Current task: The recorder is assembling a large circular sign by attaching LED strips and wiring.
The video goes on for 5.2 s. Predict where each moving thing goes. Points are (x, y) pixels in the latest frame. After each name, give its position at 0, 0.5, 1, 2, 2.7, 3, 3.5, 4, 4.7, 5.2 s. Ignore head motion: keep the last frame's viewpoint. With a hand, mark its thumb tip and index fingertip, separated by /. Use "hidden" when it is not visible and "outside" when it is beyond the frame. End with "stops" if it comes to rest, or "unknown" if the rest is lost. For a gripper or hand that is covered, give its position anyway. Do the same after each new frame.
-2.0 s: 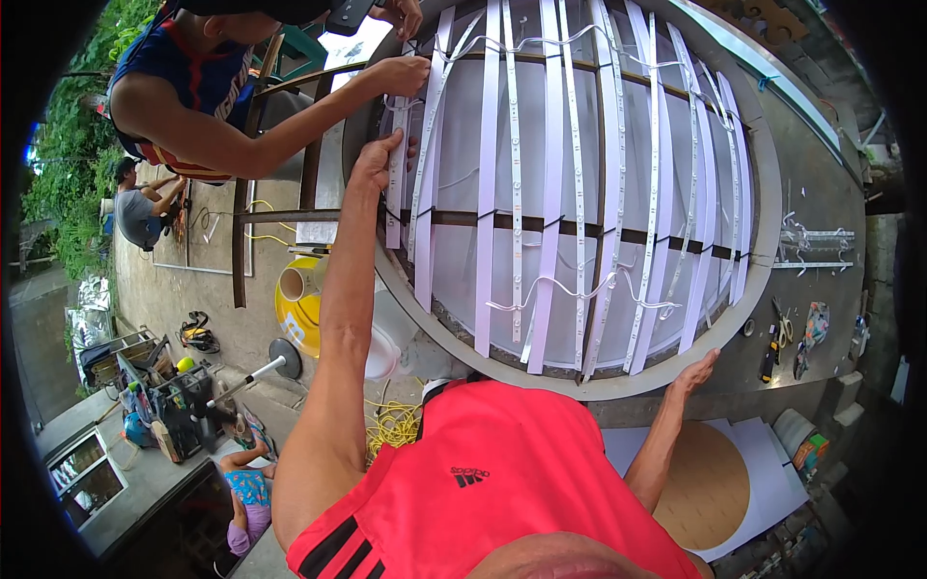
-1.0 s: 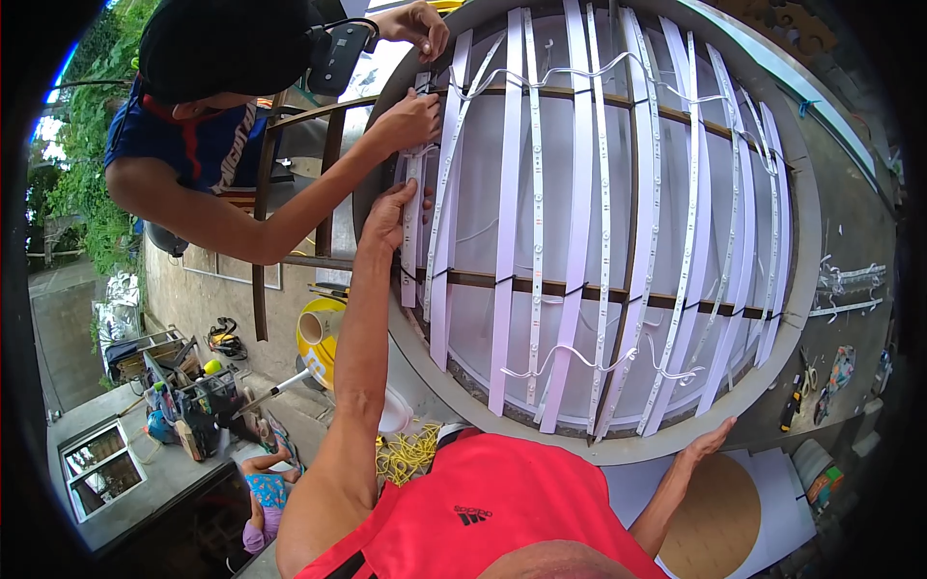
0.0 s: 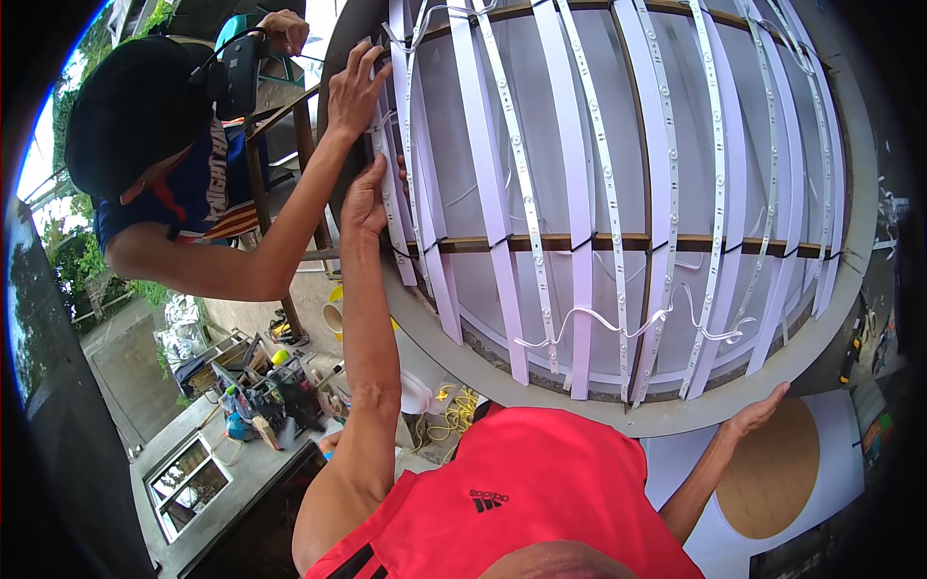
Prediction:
right hand: (788, 386)/(782, 375) (789, 379)/(786, 364) (793, 373)/(792, 357) (792, 369)/(792, 357) (792, 369)/(791, 353) (792, 370)/(791, 355) (788, 361)/(782, 347) (791, 372)/(788, 357) (790, 380)/(785, 368) (788, 410)/(802, 374)

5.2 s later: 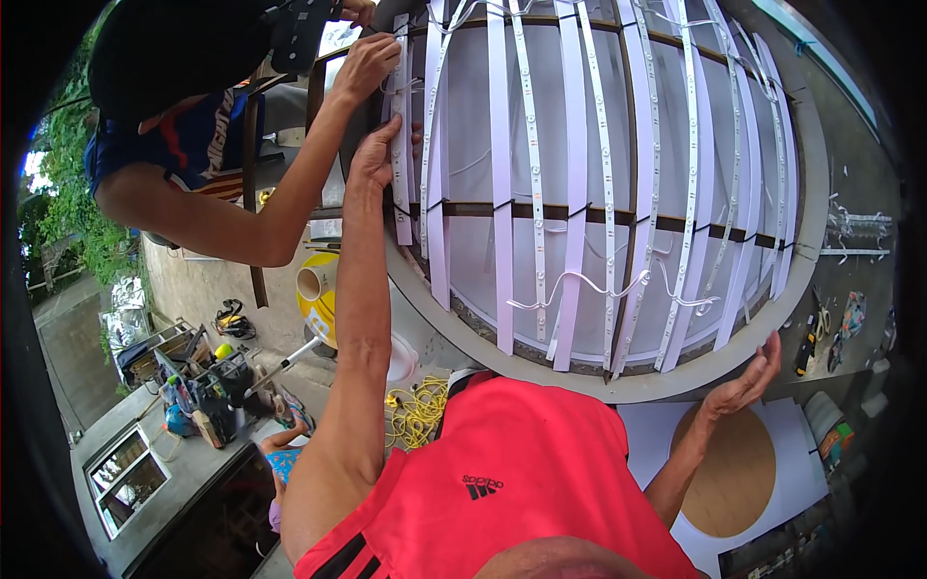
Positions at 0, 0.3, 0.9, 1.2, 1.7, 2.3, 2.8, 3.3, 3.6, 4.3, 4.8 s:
short white LED strip: (400, 104) (405, 101) (409, 104) (412, 101) (402, 120) (403, 128) (403, 123) (400, 124) (401, 126) (400, 122) (398, 157)
left hand: (398, 114)/(414, 120) (405, 108)/(421, 115) (412, 112)/(423, 119) (410, 113)/(425, 124) (407, 133)/(422, 144) (411, 137)/(420, 143) (406, 144)/(408, 145) (403, 156)/(402, 150) (405, 159)/(409, 157) (403, 175)/(392, 159) (533, 256)/(542, 240)
right hand: (763, 359)/(769, 333) (451, 388)/(427, 339) (286, 427)/(327, 402) (335, 345)/(332, 327) (444, 223)/(442, 216) (420, 226)/(416, 203) (421, 222)/(412, 187) (427, 228)/(414, 188) (427, 231)/(414, 191) (464, 239)/(464, 217) (484, 420)/(468, 399)

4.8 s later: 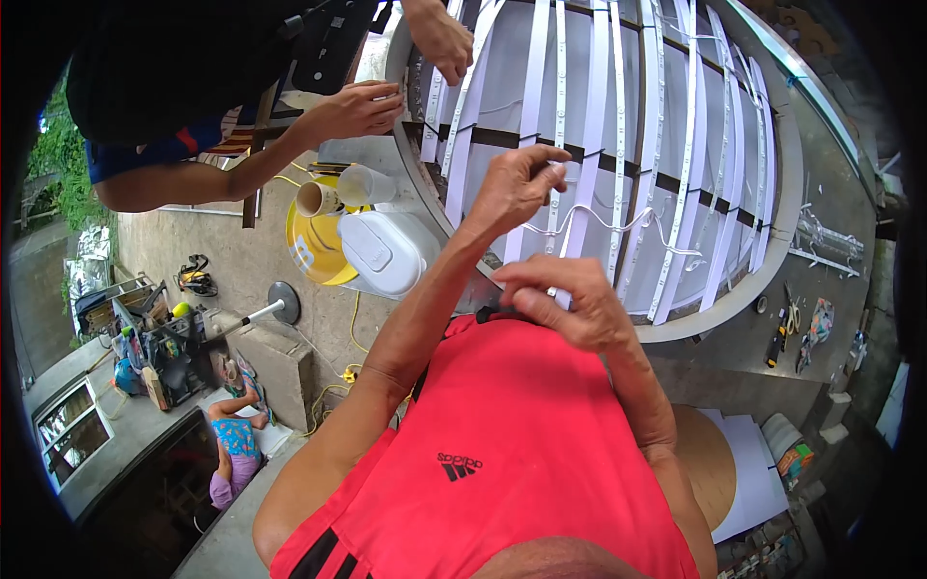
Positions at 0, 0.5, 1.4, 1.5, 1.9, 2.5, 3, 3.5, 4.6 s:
long white LED strip: (465, 87) (465, 87) (462, 82) (459, 82) (465, 87) (471, 79) (470, 73) (473, 73) (473, 64)
left hand: (560, 171)/(566, 162) (668, 265)/(669, 251) (452, 147)/(437, 137) (451, 147)/(438, 138) (457, 155)/(447, 146) (459, 160)/(448, 154) (457, 170)/(448, 163) (459, 174)/(449, 163) (459, 180)/(447, 160)
right hand: (521, 297)/(503, 276) (445, 445)/(432, 429) (635, 232)/(613, 231) (616, 217)/(595, 218) (542, 160)/(531, 165) (491, 84)/(491, 78) (475, 56)/(479, 55) (474, 60)/(486, 46) (480, 45)/(493, 24)

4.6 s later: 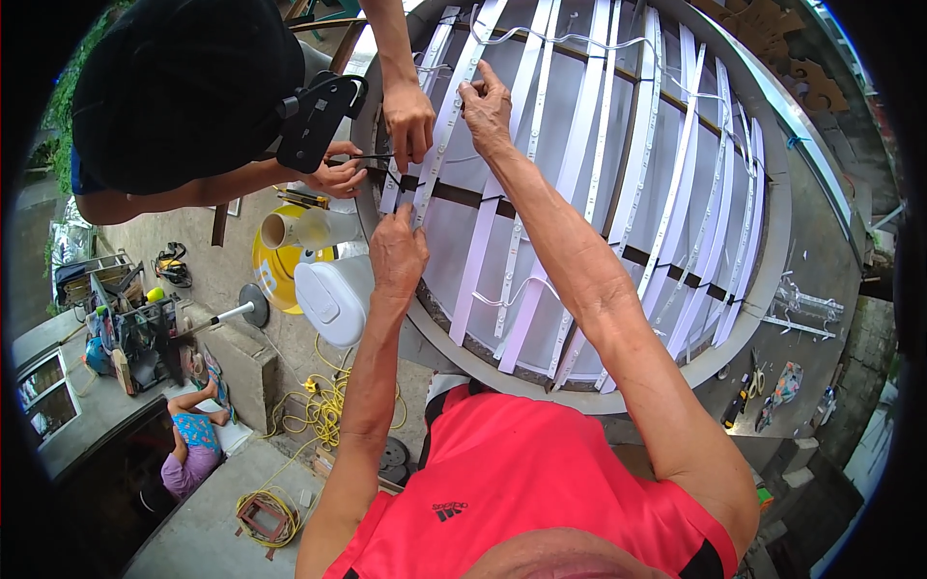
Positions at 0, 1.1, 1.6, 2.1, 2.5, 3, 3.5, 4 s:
long white LED strip: (452, 104) (451, 106) (444, 123) (435, 148) (437, 141) (438, 135) (438, 128) (452, 97)
left hand: (419, 231)/(409, 210) (418, 234)/(409, 209) (414, 234)/(408, 209) (398, 204)/(402, 198) (411, 202)/(409, 193) stops
right hand: (462, 84)/(480, 61) (455, 84)/(465, 75) (450, 88)/(466, 81) (454, 85)/(463, 76) (453, 85)/(462, 73) (453, 84)/(464, 65) (460, 84)/(465, 73) (483, 44)/(484, 26)

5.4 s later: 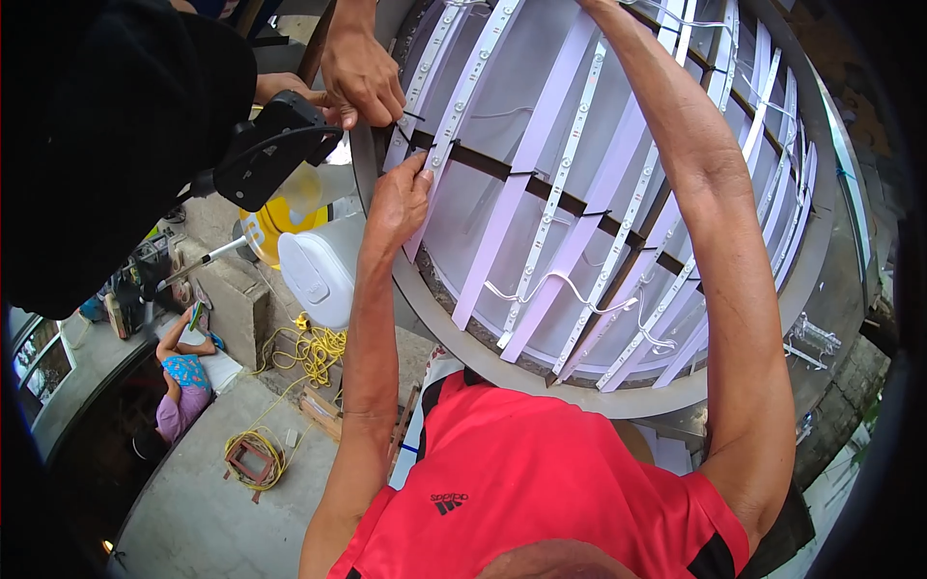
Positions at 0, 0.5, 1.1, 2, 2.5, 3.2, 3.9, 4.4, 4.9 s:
long white LED strip: (475, 65) (490, 38) (481, 55) (467, 85) (472, 78) (472, 74) (476, 67) (475, 68) (520, 63)
left hand: (425, 172)/(427, 159) (426, 174)/(430, 163) (426, 177)/(427, 164) (438, 165)/(433, 168) (446, 168)/(435, 164) (446, 170)/(434, 175) (446, 175)/(432, 169) (414, 147)/(403, 130) (469, 132)/(455, 131)

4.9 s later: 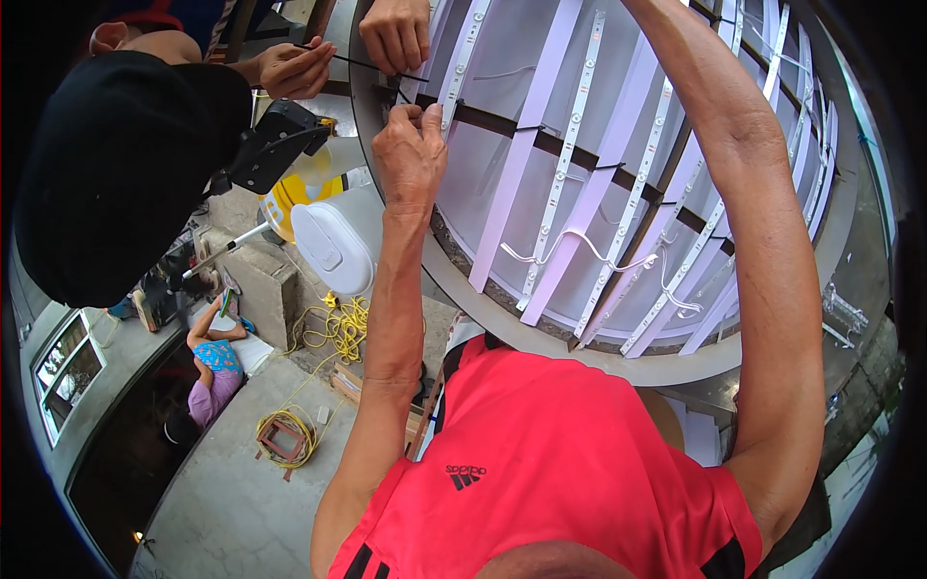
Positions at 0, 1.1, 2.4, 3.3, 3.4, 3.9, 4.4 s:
long white LED strip: (472, 35) (425, 58) (432, 21) (424, 72) (425, 67) (437, 35) (430, 22)
left hand: (432, 109)/(421, 112) (408, 138)/(396, 140) (411, 140)/(410, 157) (416, 134)/(408, 151) (415, 134)/(407, 151) (417, 128)/(415, 140) (412, 135)/(415, 148)
right hand: outside outside outside outside outside outside (541, 48)/(537, 23)

